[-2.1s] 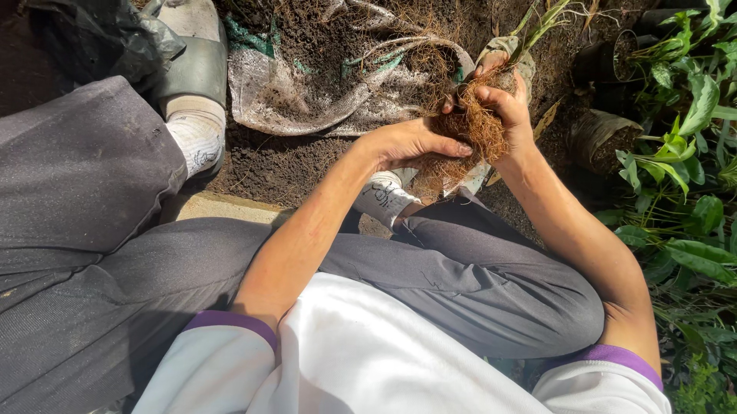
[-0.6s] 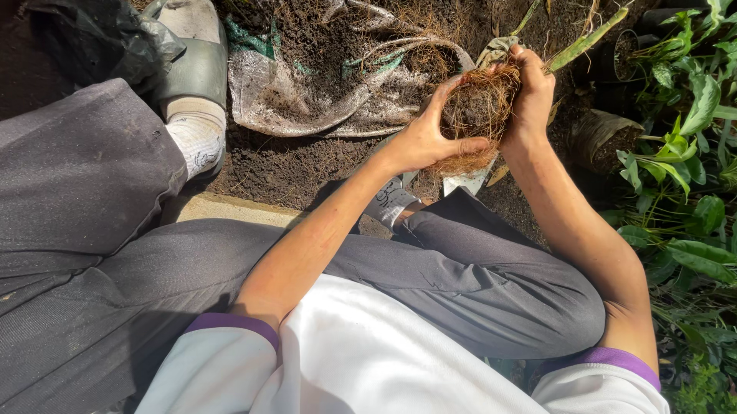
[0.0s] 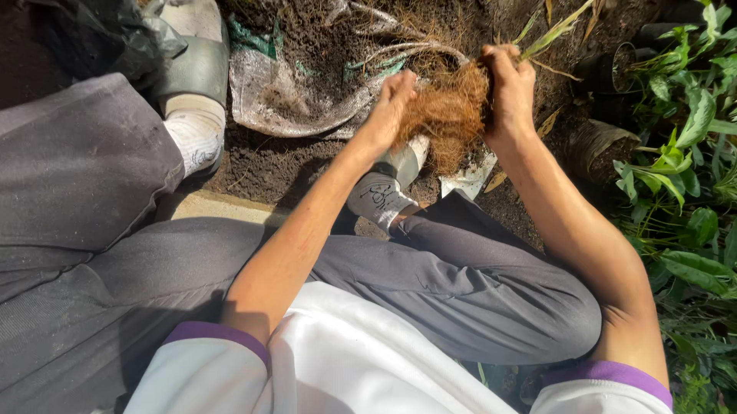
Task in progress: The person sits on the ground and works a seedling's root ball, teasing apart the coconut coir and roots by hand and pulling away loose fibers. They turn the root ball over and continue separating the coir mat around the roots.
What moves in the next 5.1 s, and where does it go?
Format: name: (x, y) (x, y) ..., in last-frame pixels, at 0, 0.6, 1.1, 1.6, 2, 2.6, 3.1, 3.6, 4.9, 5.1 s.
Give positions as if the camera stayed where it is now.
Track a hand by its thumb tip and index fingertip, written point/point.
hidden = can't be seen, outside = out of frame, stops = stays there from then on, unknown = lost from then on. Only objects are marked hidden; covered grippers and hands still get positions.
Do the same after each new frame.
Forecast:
seedling with coir-wrapped root ball: (454, 106) (408, 70) (440, 123) (446, 83) (417, 64) (398, 127) (432, 110) (433, 128) (440, 119) (441, 114)
left hand: (408, 71)/(407, 73) (416, 112)/(374, 44) (411, 152)/(428, 135) (415, 86)/(403, 69) (427, 102)/(409, 78) (399, 121)/(388, 116) (433, 145)/(423, 70) (553, 386)/(609, 383) outside/(648, 410) (563, 398)/(663, 320)
right hand: (490, 51)/(501, 58) (419, 65)/(425, 32) (474, 122)/(436, 55) (452, 72)/(469, 61) (448, 95)/(437, 53) (412, 110)/(409, 89) (457, 77)/(456, 74) (480, 82)/(462, 76) (493, 75)/(474, 67) (495, 70)/(473, 62)

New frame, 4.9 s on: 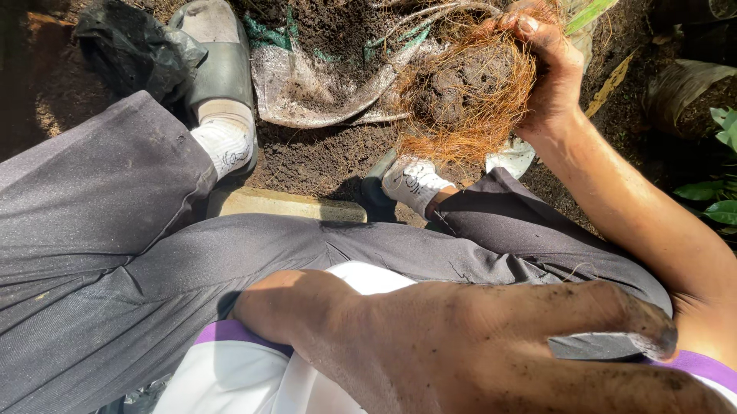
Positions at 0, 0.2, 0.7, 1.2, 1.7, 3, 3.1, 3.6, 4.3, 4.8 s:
seedling with coir-wrapped root ball: (472, 87) (473, 81) (471, 74) (432, 51) (436, 55) (464, 33) (466, 34) (481, 21) (517, 25) (648, 242)
left hand: outside (600, 401)/(725, 317) (461, 112)/(458, 31) (422, 52)/(406, 32) (432, 49)/(425, 36) (457, 91)/(447, 56) (458, 103)/(447, 53) (451, 68)/(447, 31) (440, 84)/outside (407, 29)/outside
right hand: (531, 27)/(508, 21) (532, 21)/(507, 16) (501, 37)/(486, 27) (458, 80)/(472, 22) (459, 66)/(482, 21) (449, 100)/(490, 15) (450, 97)/(489, 17) (469, 78)/(496, 15) (490, 86)/(532, 1) (631, 173)/outside

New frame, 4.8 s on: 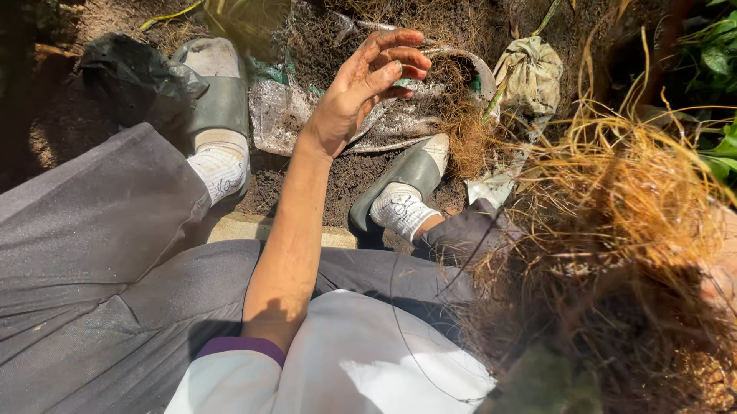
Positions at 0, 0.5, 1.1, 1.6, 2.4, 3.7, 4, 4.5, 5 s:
seedling with coir-wrapped root ball: (616, 270) (625, 326) (619, 341) (610, 146) (432, 64) (411, 94) (393, 92) (383, 87) (380, 91)
left hand: (396, 72)/(416, 39) (394, 70)/(413, 38) (393, 64)/(411, 36) (395, 57)/(411, 39) (436, 98)/(435, 68) (395, 86)/(406, 75) (367, 68)/(384, 56) (349, 56)/(413, 48) (369, 61)/(405, 73)
right hand: (598, 207)/(700, 100) (635, 246)/outside (637, 242)/outside (610, 187)/(713, 73) (484, 92)/(466, 63) (487, 78)/(486, 56) (469, 87)/(462, 80) (441, 136)/(434, 125) (438, 141)/(433, 133)

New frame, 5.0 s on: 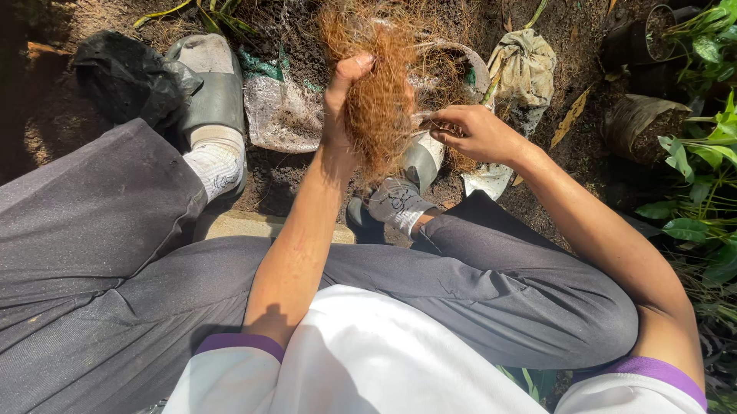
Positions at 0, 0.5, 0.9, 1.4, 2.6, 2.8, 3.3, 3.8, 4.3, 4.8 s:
seedling with coir-wrapped root ball: (374, 85) (381, 73) (385, 74) (396, 75) (411, 78) (404, 82) (395, 90) (412, 98) (423, 108) (427, 103)
left hand: (363, 55)/(399, 67) (371, 71)/(376, 65) (375, 66)/(387, 56) (365, 71)/(380, 58) (403, 87)/(414, 73) (386, 77)/(403, 63) (383, 83)/(388, 65) (404, 104)/(411, 77) (410, 95)/(421, 97) (430, 102)/(429, 95)
right hand: (434, 135)/(428, 128) (446, 117)/(437, 106) (422, 136)/(429, 103) (482, 75)/(491, 65) (443, 127)/(434, 100) (444, 131)/(439, 106) (457, 86)/(455, 64) (458, 83)/(462, 73) (469, 79)/(477, 63) (464, 92)/(470, 63)

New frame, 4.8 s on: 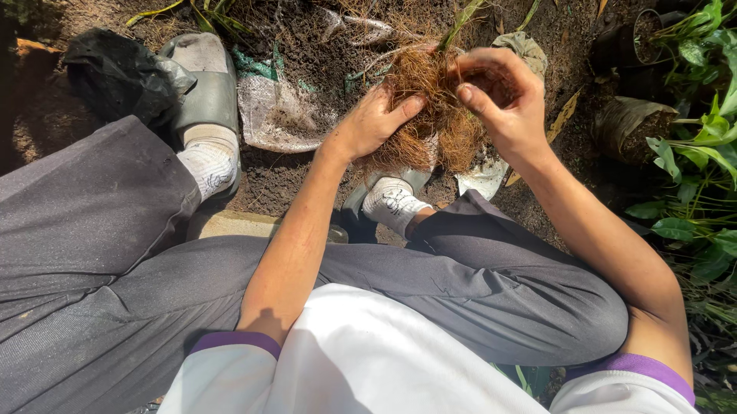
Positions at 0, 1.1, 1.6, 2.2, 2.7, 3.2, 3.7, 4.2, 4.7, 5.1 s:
seedling with coir-wrapped root ball: (421, 103) (430, 109) (438, 104) (455, 102) (448, 68) (449, 56) (443, 64) (438, 62) (431, 58) (423, 63)
left hand: (424, 102)/(423, 96) (429, 101)/(442, 81) (444, 119)/(451, 98) (412, 98)/(419, 71) (433, 113)/(410, 41) (418, 85)/(404, 45) (412, 93)/(396, 45) (413, 94)/(418, 60) (409, 83)/(411, 46) (417, 87)/(394, 35)
right hand: (457, 92)/(464, 63) (465, 82)/(461, 42) (464, 76)/(437, 62) (522, 37)/(509, 61) (495, 59)/(499, 21) (464, 79)/(498, 39) (467, 82)/(491, 41) (472, 92)/(474, 61) (450, 96)/(450, 70) (435, 105)/(435, 74)

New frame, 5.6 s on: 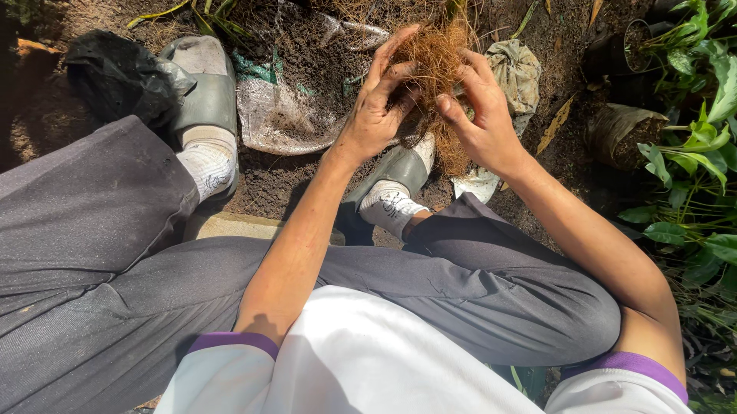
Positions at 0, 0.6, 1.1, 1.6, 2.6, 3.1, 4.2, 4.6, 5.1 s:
seedling with coir-wrapped root ball: (428, 71) (432, 74) (426, 77) (426, 75) (431, 82) (426, 79) (429, 86) (436, 89) (426, 90)
left hand: (424, 97)/(421, 66) (420, 89)/(425, 55) (420, 87)/(414, 68) (421, 92)/(428, 80) (427, 102)/(435, 73) (421, 119)/(428, 72) (419, 125)/(416, 98) (427, 126)/(445, 72) (424, 134)/(423, 105)
right hand: (439, 101)/(440, 62) (459, 88)/(463, 52) (443, 91)/(445, 64) (450, 89)/(457, 73) (448, 89)/(462, 75) (436, 109)/(444, 76) (447, 96)/(428, 80) (481, 64)/(477, 51) (433, 104)/(424, 92)

